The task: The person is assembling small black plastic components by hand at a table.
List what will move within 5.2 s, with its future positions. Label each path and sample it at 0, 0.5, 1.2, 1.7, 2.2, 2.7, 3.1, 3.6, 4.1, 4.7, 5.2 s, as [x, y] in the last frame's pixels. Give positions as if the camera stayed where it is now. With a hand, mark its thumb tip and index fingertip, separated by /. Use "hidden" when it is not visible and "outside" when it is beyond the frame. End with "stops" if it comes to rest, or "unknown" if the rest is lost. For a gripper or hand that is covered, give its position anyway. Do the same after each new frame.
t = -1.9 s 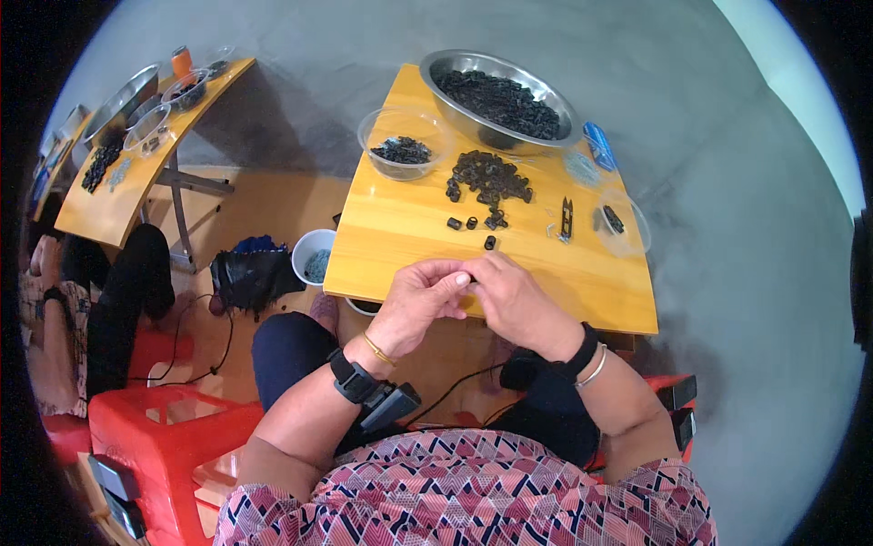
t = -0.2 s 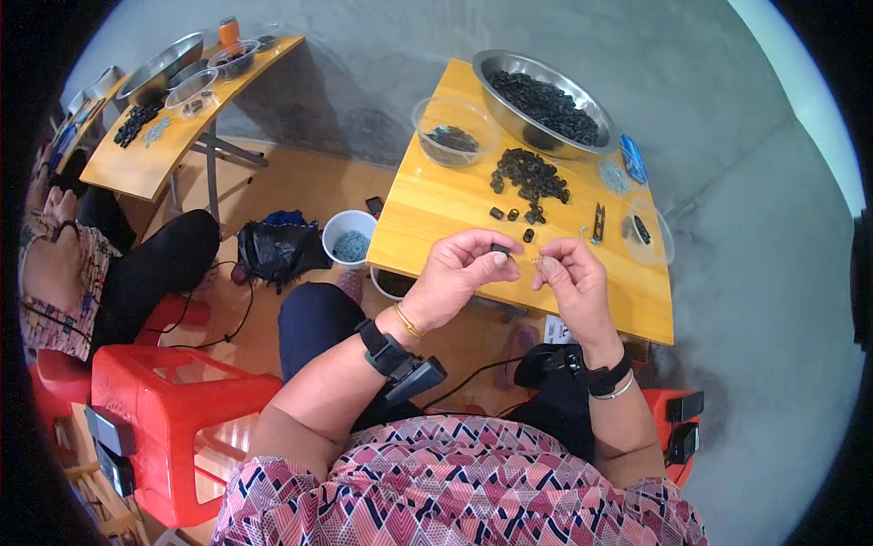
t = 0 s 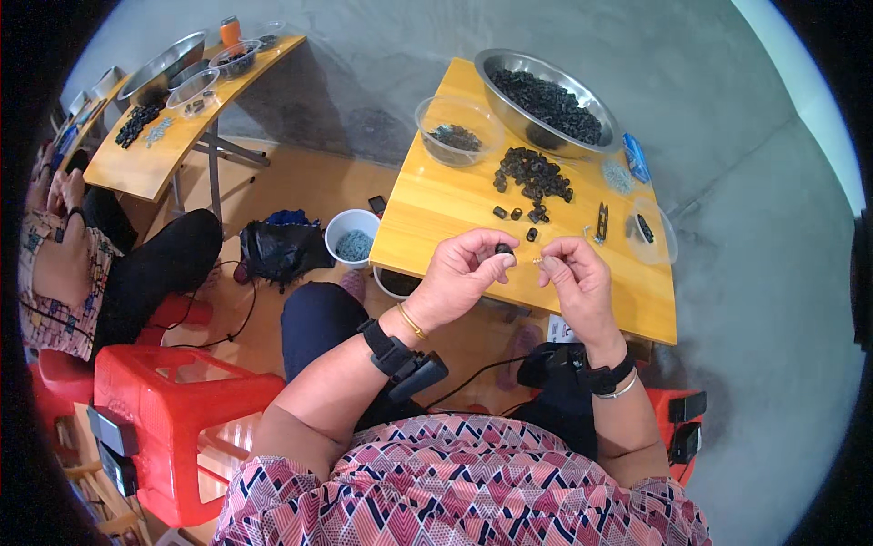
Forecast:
black plastic housing: [503, 250] [510, 260] [507, 278] [509, 268] [507, 258] [505, 252] [514, 261] stops
small black plastic plunger: hidden hidden hidden hidden hidden [545, 248] [537, 254] [525, 263] [521, 270] stops
tiny metal spring: [537, 259] [527, 259] [518, 265] [512, 268] [511, 257] hidden hidden hidden hidden hidden hidden
left hand: [510, 260]/[516, 245] [512, 272]/[517, 257] [513, 287]/[517, 278] [510, 280]/[515, 271] [507, 266]/[514, 260] [503, 258]/[512, 249] [511, 267]/[519, 259] [511, 269]/[520, 259] [509, 265]/[520, 261] [509, 262]/[516, 258] [503, 260]/[513, 261]
right hand: [547, 260]/[545, 254] [538, 259]/[539, 255] [526, 279]/[526, 272] [562, 237]/[563, 235] [543, 222]/[549, 218] [553, 246]/[545, 243] [550, 253]/[544, 248] [537, 260]/[532, 256] [530, 268]/[528, 265] [521, 273]/[522, 266] [524, 273]/[525, 266]

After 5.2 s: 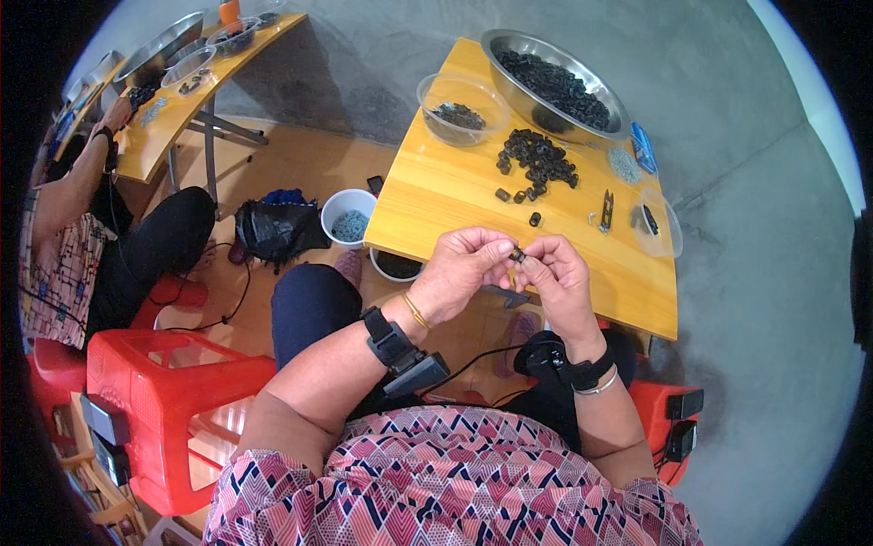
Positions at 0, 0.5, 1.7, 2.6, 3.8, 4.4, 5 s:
left hand: [505, 245]/[515, 247] [506, 245]/[516, 247] [514, 260]/[521, 242] [503, 242]/[508, 253] [507, 250]/[521, 254] stops
right hand: [525, 260]/[526, 252] [530, 261]/[531, 256] [515, 272]/[510, 249] [527, 273]/[533, 250] [673, 220]/[678, 211] [589, 219]/[591, 218] [564, 212]/[561, 209]

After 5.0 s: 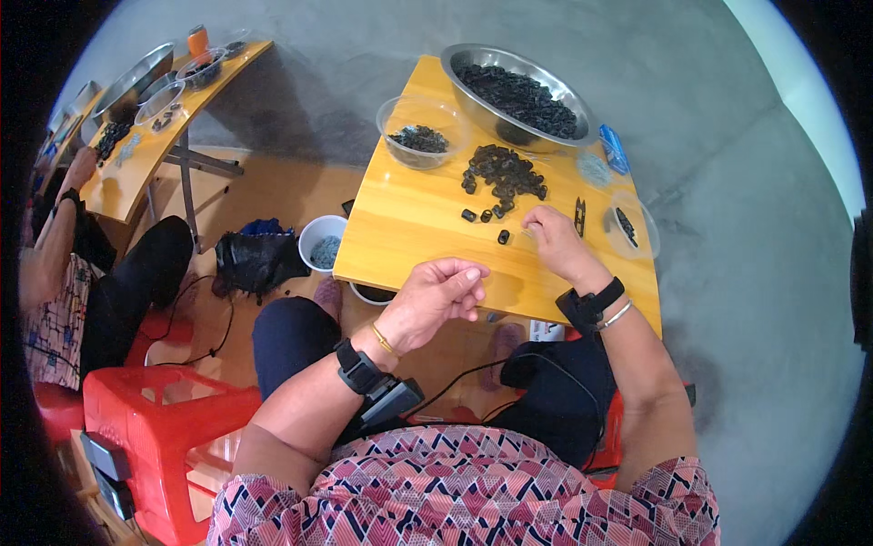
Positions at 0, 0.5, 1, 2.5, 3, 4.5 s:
black plastic housing: [503, 236] [502, 243] hidden [478, 267] [480, 270] [467, 261]
left hand: [475, 271]/[487, 275] [474, 270]/[484, 273] [474, 272]/[481, 273] [479, 275]/[488, 262] [480, 276]/[490, 262] [466, 268]/[476, 260]
right hand: [534, 225]/[530, 222] [513, 251]/[507, 238] [509, 243]/[507, 236] [496, 264]/[496, 261] [534, 244]/[529, 238] [508, 198]/[506, 197]

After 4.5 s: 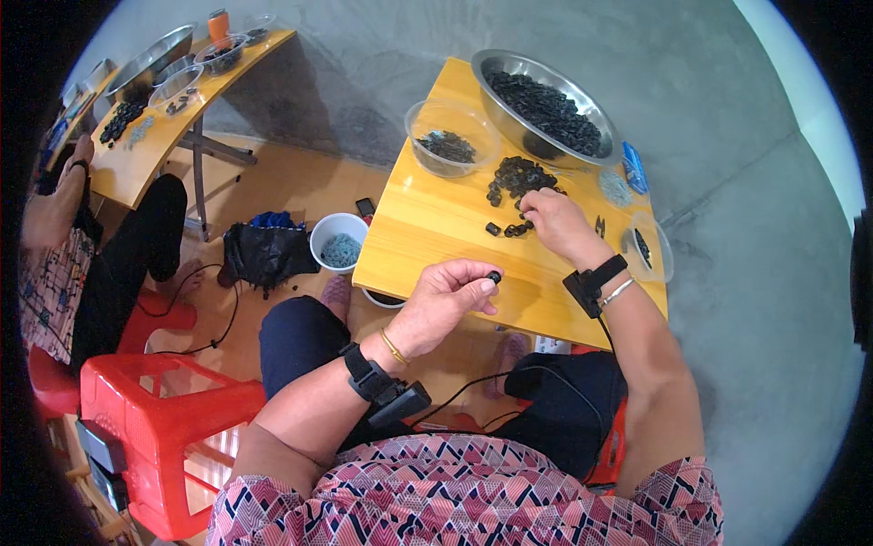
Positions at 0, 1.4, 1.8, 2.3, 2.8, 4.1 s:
black plastic housing: [494, 277] [504, 281] [502, 279] [502, 286] [504, 293] [509, 295]
small black plastic plunger: hidden [511, 271] [520, 279] [511, 288] [509, 295] hidden
right hand: [532, 212]/[530, 211] [518, 278]/[510, 265] [527, 283]/[531, 273] [514, 295]/[520, 286] [514, 302]/[520, 297] [511, 307]/[502, 281]

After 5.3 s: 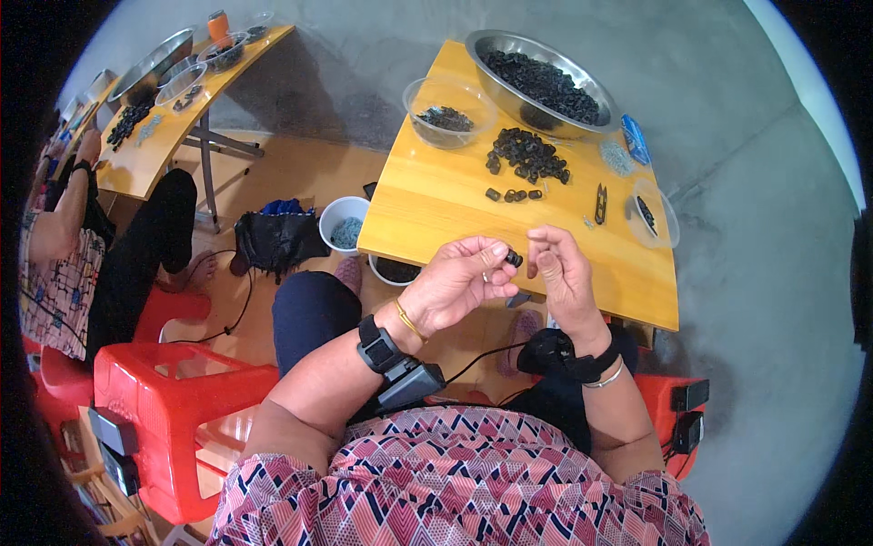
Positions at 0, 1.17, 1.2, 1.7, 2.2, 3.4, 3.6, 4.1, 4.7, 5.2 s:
black plastic housing: [535, 194] [535, 194] [535, 194] [537, 204] [505, 251] [505, 244] [505, 243] [505, 248] [500, 238] [492, 235]
left hand: [498, 244]/[509, 252] [491, 241]/[505, 236] [492, 240]/[506, 236] [496, 244]/[509, 242] [499, 250]/[507, 248] [495, 246]/[503, 234] [496, 245]/[503, 236] [498, 248]/[505, 239] [492, 242]/[500, 232] [484, 240]/[493, 230]
right hand: [536, 254]/[533, 237] [585, 204]/[584, 195] [574, 204]/[573, 195] [544, 213]/[543, 205] [554, 190]/[555, 186] [522, 241]/[520, 235] [522, 243]/[520, 237] [526, 246]/[526, 239] [536, 205]/[534, 193] [553, 187]/[548, 175]

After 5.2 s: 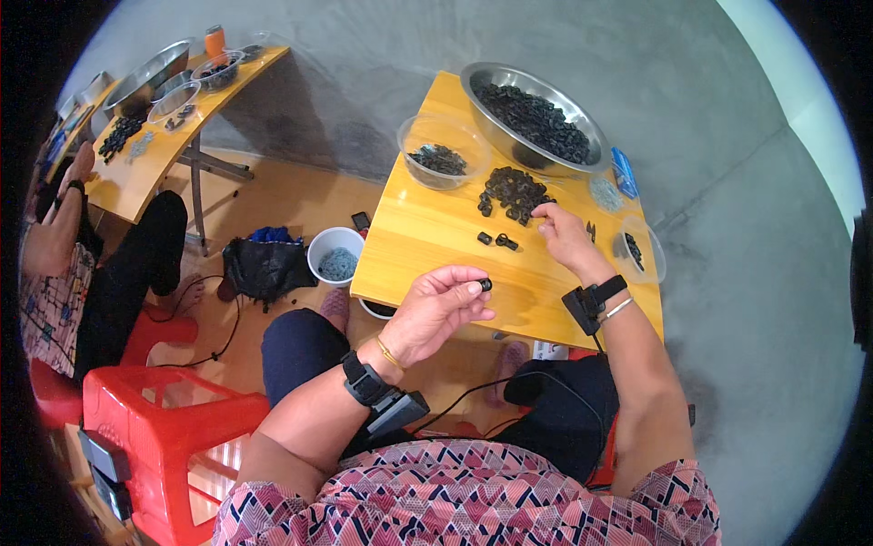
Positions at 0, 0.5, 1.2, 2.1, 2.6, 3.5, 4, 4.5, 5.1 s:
black plastic housing: [484, 284] [483, 283] [488, 285] [494, 291] [496, 294] [491, 297] [502, 311] [505, 311] hidden
small black plastic plunger: hidden [530, 234] [512, 287] [501, 294] [501, 299] hidden hidden hidden hidden
left hand: [476, 287]/[485, 276] [474, 285]/[484, 276] [478, 284]/[487, 273] [485, 289]/[492, 282] [486, 290]/[493, 283] [494, 302]/[497, 266] [489, 301]/[497, 311] [493, 297]/[495, 308] [498, 299]/[509, 309]
right hand: [542, 227]/[538, 215] [531, 242]/[529, 233] [517, 289]/[506, 283] [509, 291]/[511, 290] [510, 296]/[512, 296] [491, 317]/[489, 292] [494, 321]/[493, 296] [498, 320]/[497, 295] [507, 317]/[505, 295]

